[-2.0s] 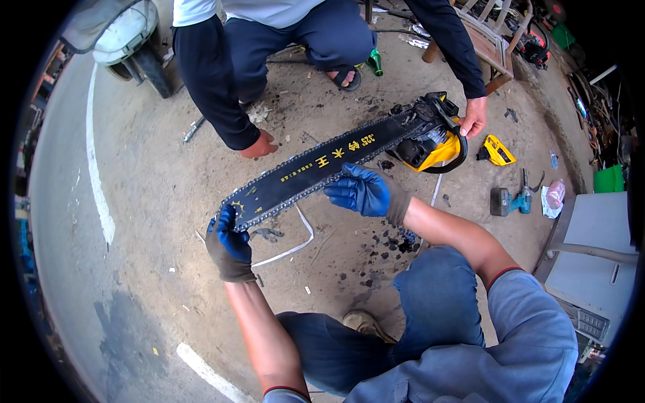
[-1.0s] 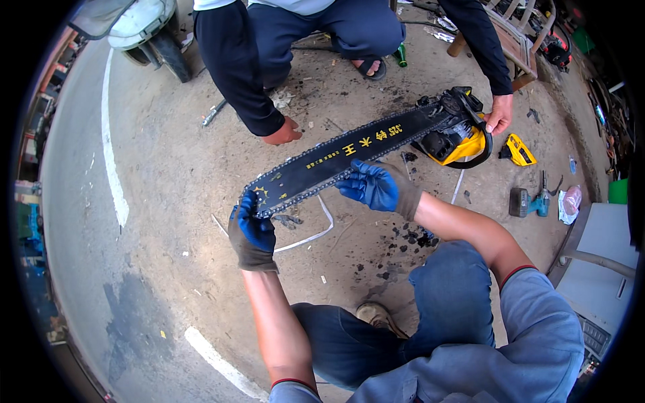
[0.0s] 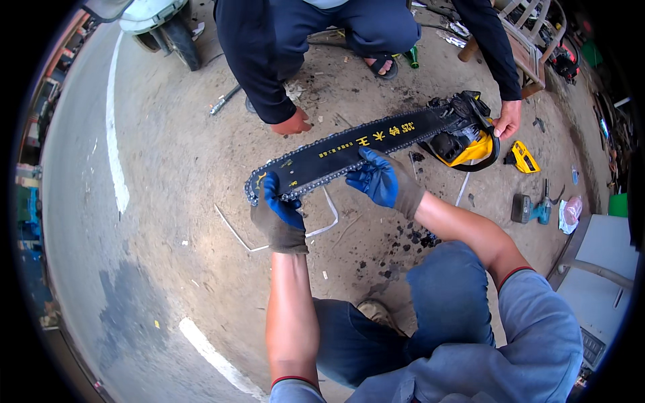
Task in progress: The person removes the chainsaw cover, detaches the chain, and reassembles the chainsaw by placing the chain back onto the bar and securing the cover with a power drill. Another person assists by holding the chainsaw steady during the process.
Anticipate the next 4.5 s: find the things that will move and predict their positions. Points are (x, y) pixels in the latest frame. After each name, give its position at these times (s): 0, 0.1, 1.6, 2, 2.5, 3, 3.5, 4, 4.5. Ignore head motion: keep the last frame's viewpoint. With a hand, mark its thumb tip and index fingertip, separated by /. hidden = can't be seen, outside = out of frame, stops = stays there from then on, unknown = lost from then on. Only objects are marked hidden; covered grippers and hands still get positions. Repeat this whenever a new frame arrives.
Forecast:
left hand: (263, 179)/(271, 171) (265, 179)/(273, 172) (231, 199)/(267, 189) (264, 199)/(272, 191) (258, 193)/(268, 188) (249, 199)/(256, 194) (266, 171)/(247, 165) (407, 166)/(404, 154) (461, 168)/(454, 160)
right hand: (365, 149)/(356, 151) (367, 149)/(358, 150) (367, 153)/(357, 153) (367, 154)/(357, 155) (365, 152)/(358, 156) (378, 149)/(366, 159) (450, 161)/(436, 174) (515, 172)/(523, 165) (513, 178)/(518, 146)

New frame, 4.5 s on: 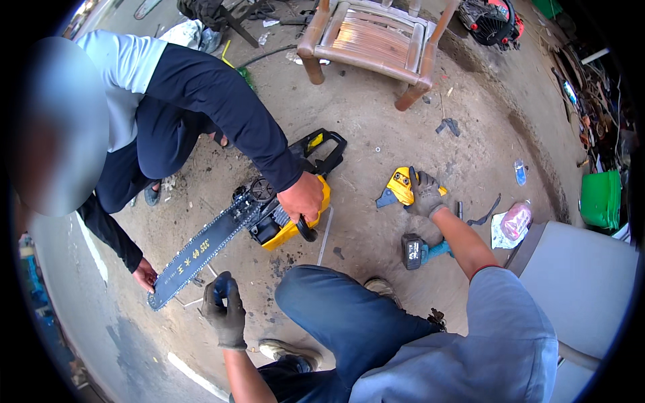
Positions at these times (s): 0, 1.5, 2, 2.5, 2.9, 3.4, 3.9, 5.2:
yellow chainsaw side cover: (403, 186) (229, 266) (232, 215) (247, 213) (240, 218) (238, 223) (233, 232) (195, 251)
small metal nut: hidden (244, 277) (192, 289) (202, 302) (203, 301) (210, 296) hidden (234, 247)
small metal nut: hidden (236, 276) (183, 290) (193, 301) (193, 301) (202, 297) hidden (221, 252)
left hand: (232, 285)/(227, 277) (225, 263)/(239, 242) (171, 280)/(183, 266) (182, 288)/(196, 278) (183, 288)/(198, 277) (191, 280)/(206, 269) (218, 234)/(229, 230) (210, 248)/(230, 219)
right hand: (408, 208)/(412, 168) (301, 254)/(224, 189) (269, 217)/(226, 182) (288, 210)/(244, 182) (277, 213)/(241, 186) (275, 218)/(242, 191) (281, 211)/(237, 192) (263, 220)/(228, 196)

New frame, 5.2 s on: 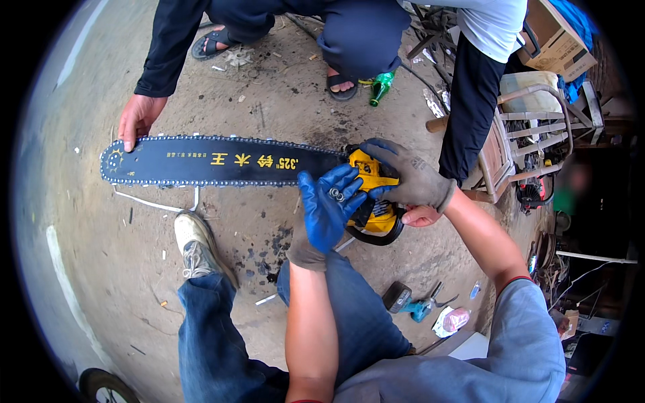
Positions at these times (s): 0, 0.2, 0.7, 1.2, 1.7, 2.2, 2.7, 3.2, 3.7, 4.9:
teal cordless power drill: (412, 304) (412, 304) (412, 304) (412, 304) (412, 304) (412, 304) (412, 304) (412, 304) (412, 304) (474, 280)
small metal nut: (340, 197) (353, 193) (363, 177) (369, 166) hidden hidden hidden hidden (368, 167) (368, 167)
small metal nut: (334, 192) (346, 189) hidden hidden hidden (344, 184) (370, 165) (364, 165) (359, 166) (359, 166)
left hand: (302, 173)/(349, 167) (321, 173)/(359, 163) (339, 182)/(348, 166) (330, 183)/(339, 166) (333, 183)/(341, 164) (330, 177)/(346, 156) (306, 179)/(321, 153) (298, 180)/(320, 159) (303, 175)/(328, 157) (458, 235)/(450, 224)
right hand: (380, 197)/(366, 146) (369, 210)/(361, 181) (384, 176)/(386, 162) (373, 175)/(374, 166) (376, 181)/(374, 169) (365, 194)/(359, 172) (375, 176)/(373, 157) (364, 173)/(363, 171) (433, 193)/(431, 177) (467, 287)/(469, 275)

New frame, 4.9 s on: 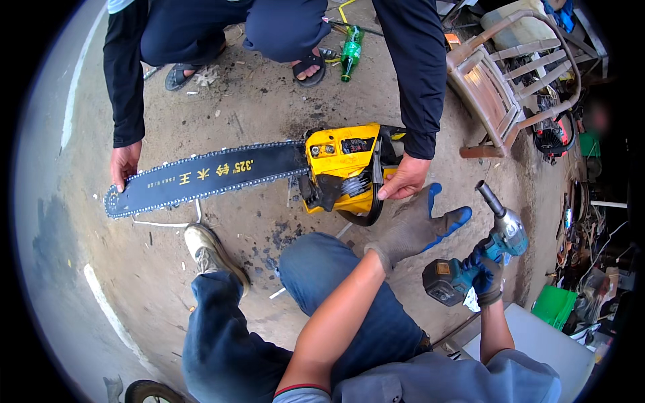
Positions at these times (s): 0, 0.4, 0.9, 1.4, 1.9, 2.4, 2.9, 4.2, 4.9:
teal cordless power drill: (486, 252) (402, 189) (360, 148) (355, 129) (357, 133) (363, 148) (369, 148) (389, 156) (390, 151)
left hand: (445, 204)/(438, 191) (344, 141)/(369, 128) (336, 142)/(351, 127) (333, 139)/(344, 124) (338, 139)/(353, 124) (340, 137)/(356, 122) (344, 136)/(355, 123) (360, 135)/(377, 123) (357, 132)/(375, 123)
right hand: (478, 261)/(480, 247) (423, 201)/(421, 176) (383, 158)/(381, 134) (380, 143)/(371, 121) (380, 147)/(371, 122) (389, 152)/(386, 141) (392, 155)/(386, 144) (408, 157)/(402, 150) (412, 163)/(404, 148)

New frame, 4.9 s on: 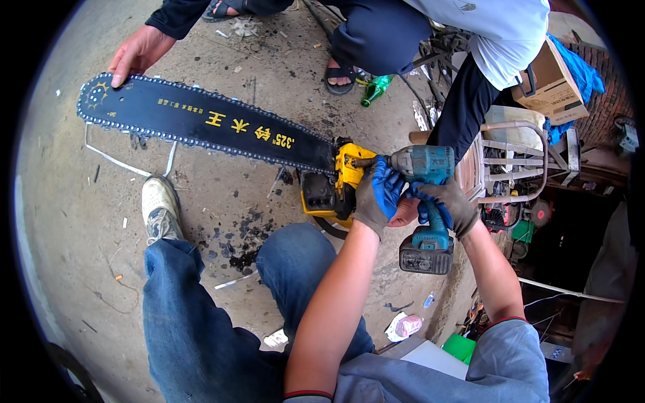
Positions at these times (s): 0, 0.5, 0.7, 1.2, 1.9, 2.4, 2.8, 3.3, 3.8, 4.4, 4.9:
teal cordless power drill: (427, 189) (428, 184) (431, 177) (433, 182) (433, 174) (433, 174) (433, 174) (432, 179) (435, 178) (435, 176) (436, 161)
right hand: (418, 202)/(413, 188) (422, 198)/(415, 182) (422, 190)/(416, 176) (426, 190)/(420, 179) (423, 186)/(420, 174) (426, 190)/(420, 184) (424, 189)/(420, 180) (417, 188)/(416, 173) (425, 192)/(419, 177) (426, 181)/(422, 168) (429, 167)/(422, 161)

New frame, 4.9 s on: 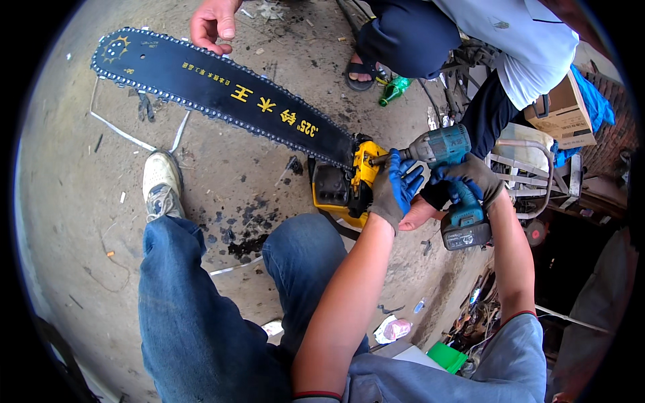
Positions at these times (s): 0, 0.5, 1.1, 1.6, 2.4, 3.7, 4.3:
teal cordless power drill: (451, 169) (451, 173) (452, 168) (451, 176) (444, 198) (441, 199) (437, 206)
right hand: (445, 174)/(438, 167) (439, 181)/(434, 175) (440, 181)/(435, 165) (437, 191)/(433, 172) (436, 201)/(433, 191) (427, 209)/(428, 190) (430, 205)/(427, 192)

